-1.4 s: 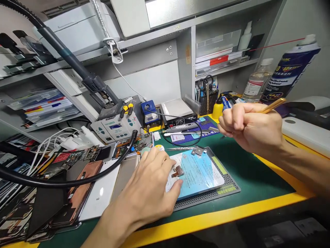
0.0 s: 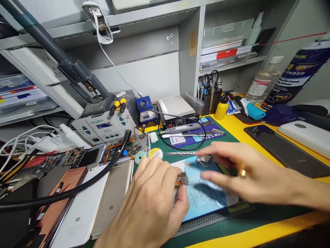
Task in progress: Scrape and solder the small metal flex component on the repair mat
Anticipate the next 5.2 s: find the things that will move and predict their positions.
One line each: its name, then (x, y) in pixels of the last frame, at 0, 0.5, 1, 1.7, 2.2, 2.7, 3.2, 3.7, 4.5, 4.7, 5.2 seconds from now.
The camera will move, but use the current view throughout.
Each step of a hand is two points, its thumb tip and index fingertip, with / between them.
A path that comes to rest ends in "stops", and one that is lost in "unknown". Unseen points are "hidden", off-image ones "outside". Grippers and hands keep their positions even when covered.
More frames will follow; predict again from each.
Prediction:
small metal flex component with orange ribbon: (182, 180) (186, 184) (189, 185) (188, 183) (188, 184) (181, 180) (181, 180) (183, 183) stops
gold-handled precision knife: (241, 172) (229, 210) (233, 208) (240, 204) (247, 214) (273, 160) (247, 151) (238, 160) (237, 165) (236, 165) (251, 198)
left hand: (178, 182)/(183, 181) (180, 188)/(188, 182) (184, 189)/(194, 173) (185, 188)/(194, 173) (186, 190)/(196, 177) (183, 183)/(189, 173) (179, 182)/(187, 172) (182, 188)/(191, 175) (184, 188)/(193, 178) (183, 189)/(192, 179) (183, 188)/(191, 176)
right hand: (204, 170)/(199, 156) (197, 187)/(188, 177) unknown

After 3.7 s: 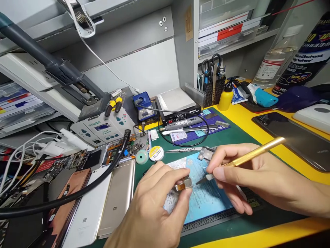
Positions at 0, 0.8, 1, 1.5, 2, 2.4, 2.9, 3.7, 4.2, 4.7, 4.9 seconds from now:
gold-handled precision knife: (245, 158) (243, 163) (243, 164) (261, 202) (262, 205) (263, 204) (254, 172) (232, 158) stops
right hand: (209, 174)/(215, 182) (204, 175)/(209, 184) (204, 176)/(208, 185) (219, 196)/(214, 205) (222, 198)/(214, 206) (222, 197)/(214, 205) (210, 179)/(211, 184) (203, 171)/(211, 185) (203, 178)/(210, 186) (204, 181)/(211, 188) (203, 182)/(211, 185)

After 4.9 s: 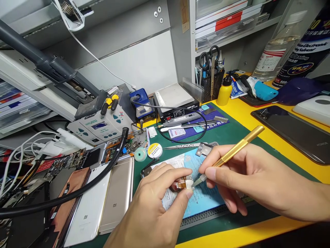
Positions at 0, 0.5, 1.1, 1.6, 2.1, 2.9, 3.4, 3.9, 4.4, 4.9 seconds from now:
gold-handled precision knife: (231, 154) (231, 153) (233, 153) (233, 155) (233, 152) (235, 154) (245, 156) (265, 229) (212, 197) (211, 196)
right hand: (199, 178)/(208, 180) (200, 173)/(209, 183) (202, 169)/(209, 181) (202, 176)/(211, 185) (201, 168)/(210, 180) (202, 172)/(209, 181) (206, 179)/(211, 184) (231, 204)/(211, 212) (230, 212)/(210, 211) (228, 209)/(211, 208)

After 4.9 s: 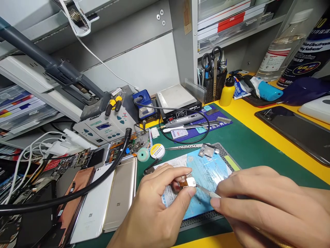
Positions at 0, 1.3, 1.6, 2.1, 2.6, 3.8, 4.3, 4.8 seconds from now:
gold-handled precision knife: (214, 196) (249, 224) (254, 227) (259, 219) (245, 220) (257, 220) (268, 214) (266, 221)
left hand: (188, 187)/(193, 176) (188, 181)/(191, 172) (188, 179)/(190, 172) (188, 182)/(189, 172) (187, 182)/(189, 170) (187, 185)/(192, 167) (187, 187)/(194, 171) (187, 183)/(191, 167)
right hand: (231, 211)/(214, 209) (232, 210)/(208, 204) (234, 208)/(208, 202) (227, 194)/(212, 197) (231, 207)/(207, 202) (229, 199)/(211, 199) (227, 191)/(209, 191) (232, 199)/(211, 200)

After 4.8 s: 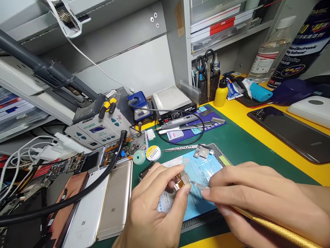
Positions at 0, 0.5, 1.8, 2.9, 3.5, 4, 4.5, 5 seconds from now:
gold-handled precision knife: (258, 220) (259, 222) (234, 151) (228, 150) (226, 149) (226, 150) (226, 151) (230, 150)
left hand: (182, 185)/(186, 169) (183, 187)/(187, 170) (182, 187)/(189, 172) (184, 187)/(191, 173) (186, 188)/(193, 174) stops
right hand: (226, 200)/(205, 202) (225, 200)/(203, 201) (199, 172)/(209, 178) (199, 169)/(208, 183) (197, 165)/(208, 185) (199, 168)/(209, 186) (201, 173)/(208, 185) (200, 171)/(211, 179)

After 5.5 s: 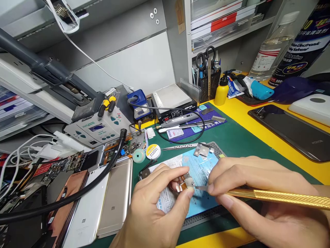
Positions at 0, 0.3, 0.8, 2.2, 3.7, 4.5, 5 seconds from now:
gold-handled precision knife: (266, 196) (264, 195) (264, 195) (261, 184) (264, 169) (265, 172) (262, 204)
left hand: (185, 188)/(190, 173) (184, 188)/(189, 173) (184, 188)/(191, 174) (184, 188)/(188, 177) (185, 192)/(193, 179) (186, 190)/(192, 179) (184, 189)/(187, 175)
right hand: (214, 190)/(213, 200) (214, 191)/(211, 199) (215, 189)/(214, 201) (213, 186)/(214, 198) (212, 186)/(212, 193) (211, 186)/(210, 196) (214, 195)/(207, 200)

